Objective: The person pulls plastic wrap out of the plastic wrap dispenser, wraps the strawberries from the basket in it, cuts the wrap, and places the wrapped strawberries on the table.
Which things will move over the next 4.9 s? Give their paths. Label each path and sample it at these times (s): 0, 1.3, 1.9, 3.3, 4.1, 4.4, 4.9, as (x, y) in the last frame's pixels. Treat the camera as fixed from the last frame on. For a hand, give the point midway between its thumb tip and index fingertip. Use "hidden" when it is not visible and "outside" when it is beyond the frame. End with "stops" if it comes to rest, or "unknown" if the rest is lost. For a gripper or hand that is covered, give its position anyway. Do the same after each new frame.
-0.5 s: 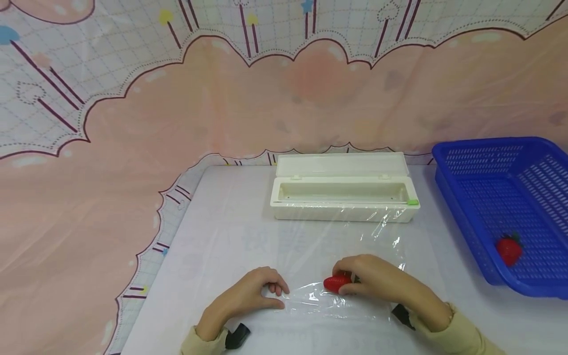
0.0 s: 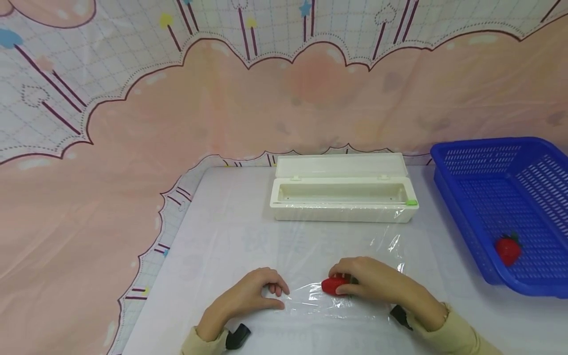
left hand: (281, 301) (281, 301) (281, 301) (276, 299) (275, 287) (274, 283) (276, 278)
right hand: (328, 287) (361, 280) (377, 299) (386, 304) (384, 289) (385, 289) (386, 283)

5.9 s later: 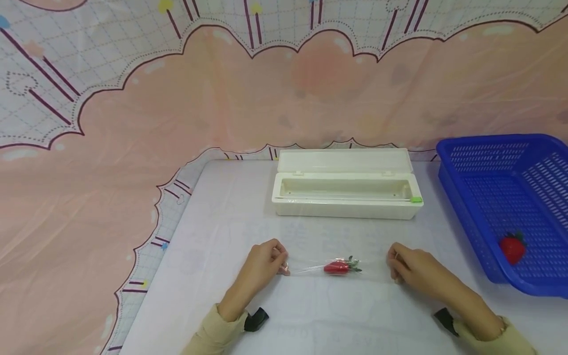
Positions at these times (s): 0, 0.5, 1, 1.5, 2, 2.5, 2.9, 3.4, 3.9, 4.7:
left hand: (281, 256) (281, 257) (280, 257) (283, 260) (289, 265) (286, 265) (286, 263) (291, 265) (324, 282) (328, 276)
right hand: (382, 264) (380, 265) (381, 266) (379, 264) (379, 265) (381, 265) (374, 268) (370, 267) (354, 272) (343, 274)

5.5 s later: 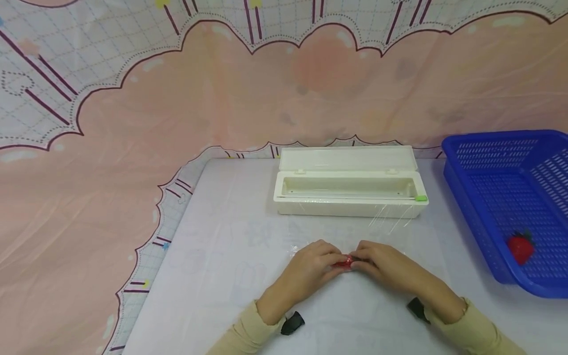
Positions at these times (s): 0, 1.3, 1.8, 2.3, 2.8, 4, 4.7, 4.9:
red strawberry with green leaves: (346, 261) (343, 253) (342, 250) (339, 242) (340, 234) (338, 230) stops
clear plastic wrap sheet: (346, 240) (345, 235) (343, 231) (342, 229) (341, 224) stops
left hand: (341, 265) (336, 253) (334, 250) (332, 244) (333, 235) (337, 231) stops
right hand: (344, 263) (341, 254) (339, 251) (338, 244) (339, 237) (340, 229) stops

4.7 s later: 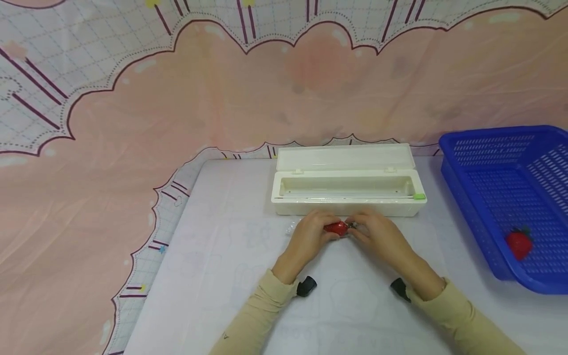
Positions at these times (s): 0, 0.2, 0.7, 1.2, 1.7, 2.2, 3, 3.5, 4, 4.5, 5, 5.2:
red strawberry with green leaves: (338, 228) (337, 228) (338, 228) (341, 225) (346, 223) (349, 220) (344, 224) stops
clear plastic wrap sheet: (341, 222) (340, 221) (340, 221) (345, 223) (350, 223) (354, 222) (323, 227) (335, 226) stops
left hand: (334, 228) (335, 228) (337, 227) (338, 226) (341, 226) (348, 223) (358, 227) (385, 232) (390, 234) (388, 231) stops
right hand: (341, 227) (337, 227) (338, 226) (357, 226) (367, 227) (368, 228) (377, 223) (392, 210) (410, 194) stops

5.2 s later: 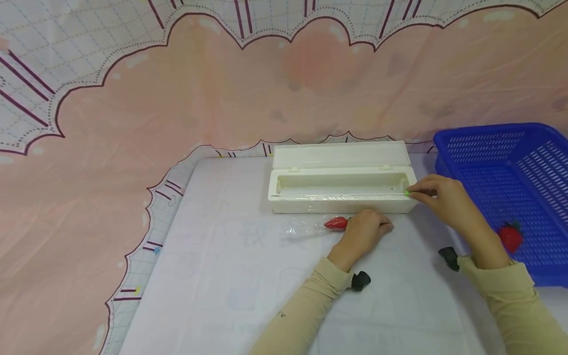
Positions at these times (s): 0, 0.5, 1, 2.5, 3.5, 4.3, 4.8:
clear plastic wrap sheet: (332, 224) (333, 223) (334, 222) (331, 219) (329, 225) (331, 228) (347, 232)
green sliding cutter tab: (407, 193) (390, 193) (385, 193) (344, 194) (329, 194) stops
left hand: (386, 226) (386, 227) (386, 227) (384, 228) (384, 233) (374, 258) (336, 242)
right hand: (404, 193) (384, 192) (379, 193) (336, 194) (323, 196) stops

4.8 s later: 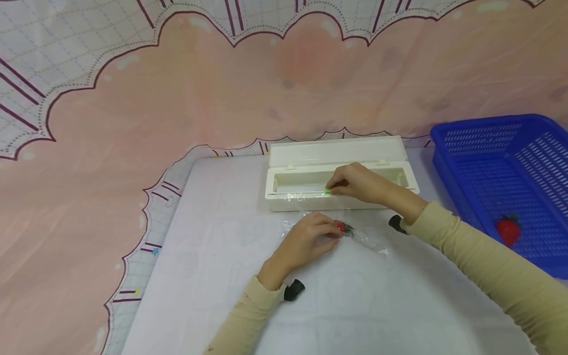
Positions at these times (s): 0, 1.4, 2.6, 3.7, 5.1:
clear plastic wrap sheet: (344, 229) (342, 224) (298, 231) (338, 227) (331, 225)
green sliding cutter tab: (328, 191) (302, 192) (268, 195) stops
left hand: (334, 239) (341, 223) (333, 220) (339, 227) (332, 228)
right hand: (323, 193) (298, 192) (262, 197) (303, 196) (332, 223)

